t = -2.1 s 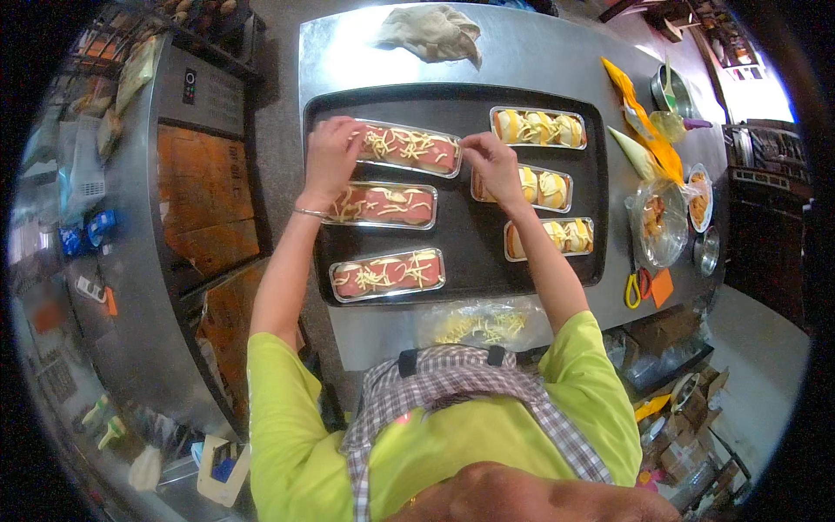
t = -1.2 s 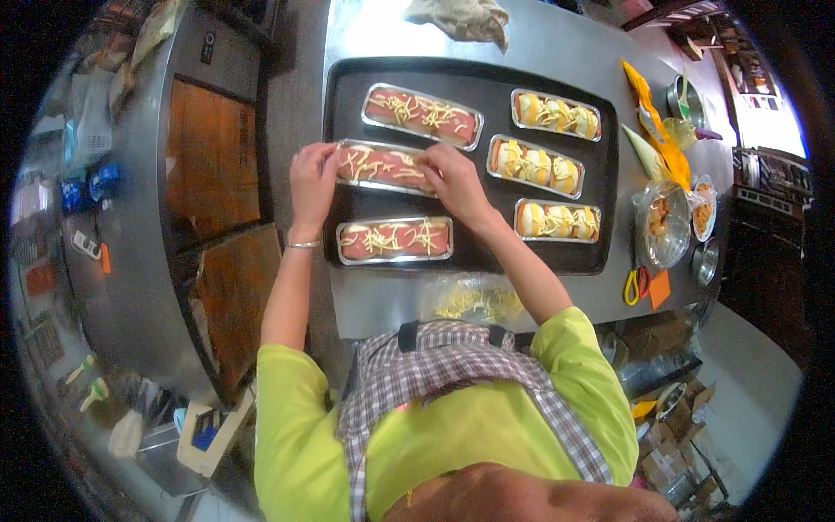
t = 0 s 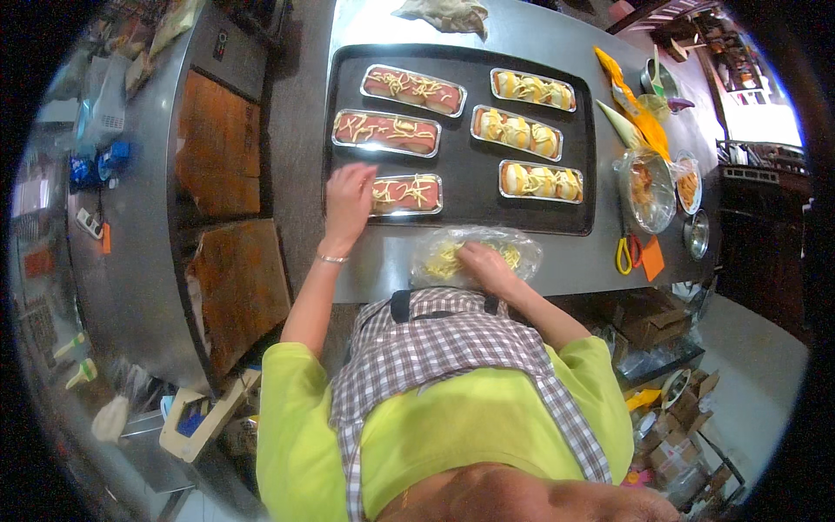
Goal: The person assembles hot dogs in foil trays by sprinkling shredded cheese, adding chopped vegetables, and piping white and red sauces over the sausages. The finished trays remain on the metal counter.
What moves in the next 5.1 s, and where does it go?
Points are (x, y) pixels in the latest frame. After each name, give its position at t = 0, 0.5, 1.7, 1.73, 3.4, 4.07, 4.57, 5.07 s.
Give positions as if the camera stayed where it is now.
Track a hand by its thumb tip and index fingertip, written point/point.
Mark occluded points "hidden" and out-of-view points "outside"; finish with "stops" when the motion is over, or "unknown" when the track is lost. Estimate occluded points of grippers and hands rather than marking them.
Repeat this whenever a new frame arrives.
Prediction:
clear plastic bag of shredded cheese: (472, 257) (472, 257) (472, 257) (472, 257) (480, 283) (465, 311) (495, 315) (511, 283)
left hand: (373, 181)/(372, 169) (332, 185)/(330, 175) (354, 215)/(355, 207) (353, 216)/(355, 208) (409, 259)/(412, 243) (473, 316)/(447, 249) (491, 264)/(485, 239) (497, 275)/(494, 263)
right hand: (467, 264)/(463, 258) (407, 212)/(409, 209) (450, 94)/(454, 95) (450, 93)/(454, 93) (532, 280)/(538, 269) (476, 318)/(469, 307) (492, 327)/(497, 319) (487, 267)/(480, 259)

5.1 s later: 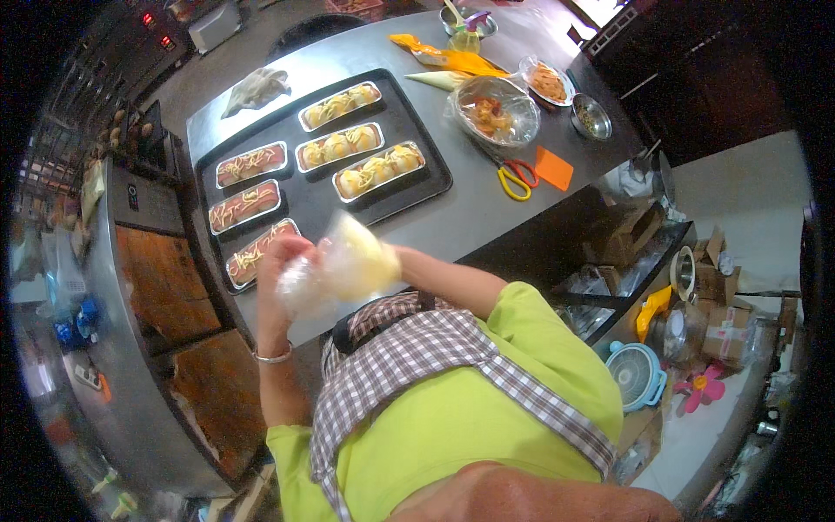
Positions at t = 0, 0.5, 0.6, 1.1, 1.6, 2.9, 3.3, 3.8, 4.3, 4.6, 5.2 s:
clear plastic bag of shredded cheese: (347, 262) (272, 269) (263, 289) (237, 352) (197, 377) hidden hidden hidden hidden hidden hidden
cardboard-covered fridge door: (166, 283) (166, 283) (166, 283) (166, 283) (170, 286) (166, 261) (161, 282) stops
left hand: (313, 259)/(306, 251) (260, 277)/(254, 268) (257, 297)/(253, 289) (220, 356)/(219, 349) (197, 381)/(197, 383) (213, 344)/(219, 345) (213, 336)/(216, 333) (232, 276)/(228, 265) (288, 251)/(278, 232) (283, 248)/(278, 231) (350, 209)/(346, 197)
right hand: (327, 262)/(322, 259) (281, 302)/(270, 289) (271, 311)/(263, 302) (218, 345)/(213, 341) (163, 338)/(158, 337) (175, 289)/(175, 276) (194, 336)/(186, 326) (335, 241)/(328, 231) (363, 237)/(358, 231) (370, 232)/(363, 222) (578, 134)/(581, 136)

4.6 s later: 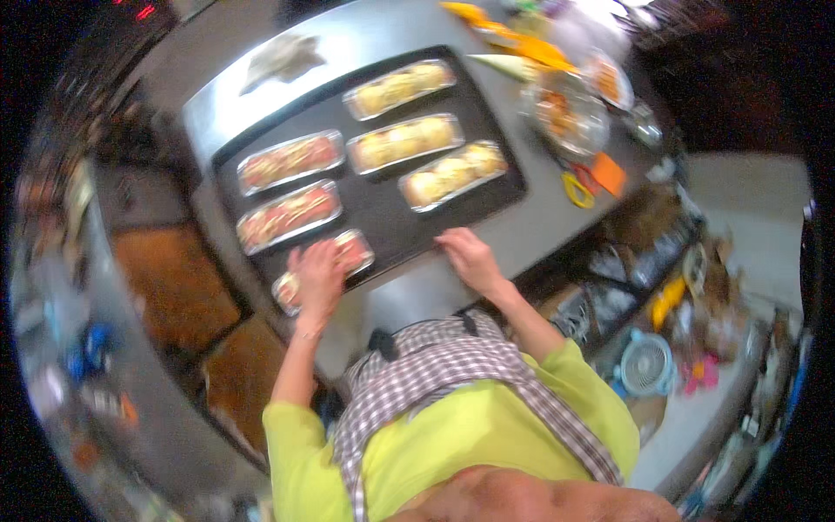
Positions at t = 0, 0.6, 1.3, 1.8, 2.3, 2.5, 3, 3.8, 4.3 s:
steel bowl of chopped scallions and ham: (642, 124) (642, 124) (645, 122) (507, 175) (476, 204) (468, 207) (453, 206) (396, 205) (381, 204)
left hand: (343, 263)/(336, 244) (437, 227)/(430, 211) (559, 176)/(545, 153) (481, 191)/(465, 174) (439, 220)/(425, 203) (429, 222)/(421, 205) (410, 223)/(404, 206) (365, 240)/(354, 234) (348, 249)/(339, 242)
right hand: (452, 248)/(446, 238) (636, 143)/(636, 143) (655, 147)/(653, 143) (556, 151)/(543, 132) (485, 203)/(470, 195) (489, 204)/(460, 197) (475, 230)/(456, 230) (380, 95)/(377, 94) (414, 76)/(408, 75)

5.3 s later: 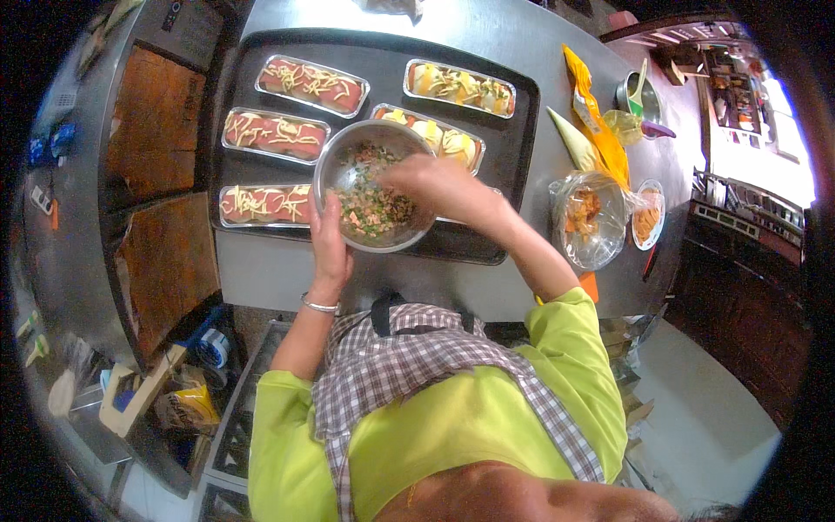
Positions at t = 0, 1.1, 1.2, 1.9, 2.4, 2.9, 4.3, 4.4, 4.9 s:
steel bowl of chopped scallions and ham: (377, 185) (320, 226) (317, 224) (320, 220) (352, 219) (361, 252) (339, 281) (337, 281) (344, 281)
left hand: (325, 198)/(323, 179) (277, 251)/(276, 231) (274, 250)/(272, 229) (274, 247)/(275, 225) (305, 235)/(299, 214) (318, 262)/(320, 238) (303, 311)/(295, 288) (300, 312)/(293, 288) (309, 311)/(302, 289)
right hand: (411, 194)/(389, 177) (420, 127)/(414, 121) (427, 130)/(422, 124) (471, 147)/(468, 137) (410, 203)/(395, 192) (384, 272)/(373, 263) (484, 199)/(477, 192) (487, 200)/(482, 194) (500, 198)/(499, 193)

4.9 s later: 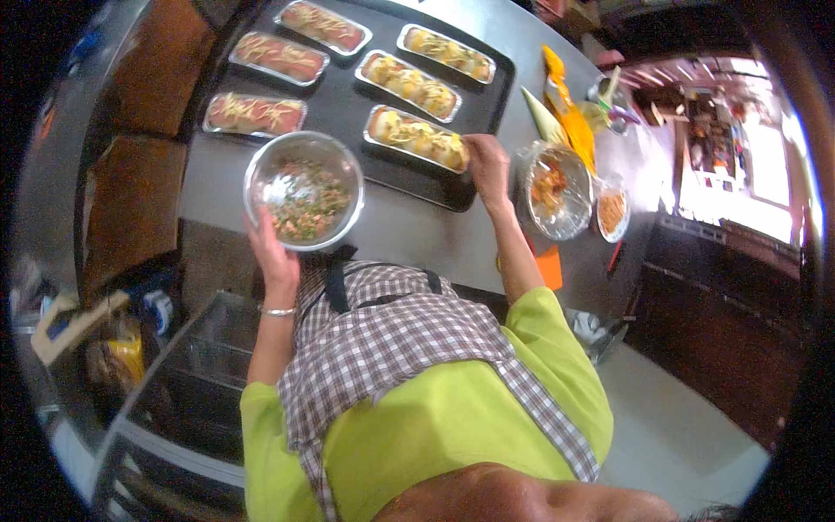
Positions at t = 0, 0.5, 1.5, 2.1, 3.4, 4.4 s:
steel bowl of chopped scallions and ham: (304, 191) (317, 196) (183, 188) (176, 175) (190, 163) (179, 133)
left hand: (260, 210)/(259, 196) (270, 207)/(276, 190) (150, 207)/(160, 195) (144, 196)/(153, 185) (154, 172)/(164, 162) (145, 154)/(153, 145)
right hand: (469, 143)/(467, 137) (326, 230)/(300, 223) (231, 112)/(232, 107) (278, 110)/(274, 104) (209, 182)/(195, 175) (274, 48)/(274, 44)

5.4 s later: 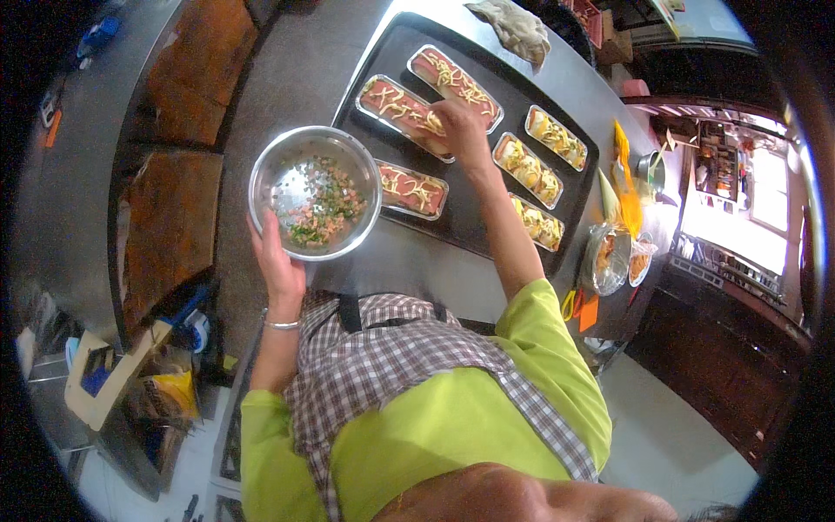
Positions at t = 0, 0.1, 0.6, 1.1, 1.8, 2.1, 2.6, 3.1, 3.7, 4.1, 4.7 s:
steel bowl of chopped scallions and ham: (316, 193) (313, 193) (328, 186) (350, 185) (372, 147) (347, 155) (331, 152) (319, 150) (303, 154) (334, 153) (344, 195)
left hand: (266, 212)/(263, 192) (265, 213)/(262, 194) (280, 203)/(277, 184) (305, 193)/(302, 175) (323, 152)/(316, 136) (298, 166)/(294, 151) (274, 170)/(277, 153) (261, 169)/(265, 154) (247, 179)/(252, 163) (281, 167)/(282, 150) (297, 205)/(292, 182)
right hand: (438, 116)/(435, 109) (446, 119)/(444, 112) (456, 134)/(454, 125) (376, 210)/(358, 195) (421, 121)/(417, 110) (443, 66)/(441, 58) (474, 87)/(472, 79) (490, 108)/(490, 101) (440, 60)/(438, 54) (404, 107)/(394, 86) (452, 162)/(452, 148)

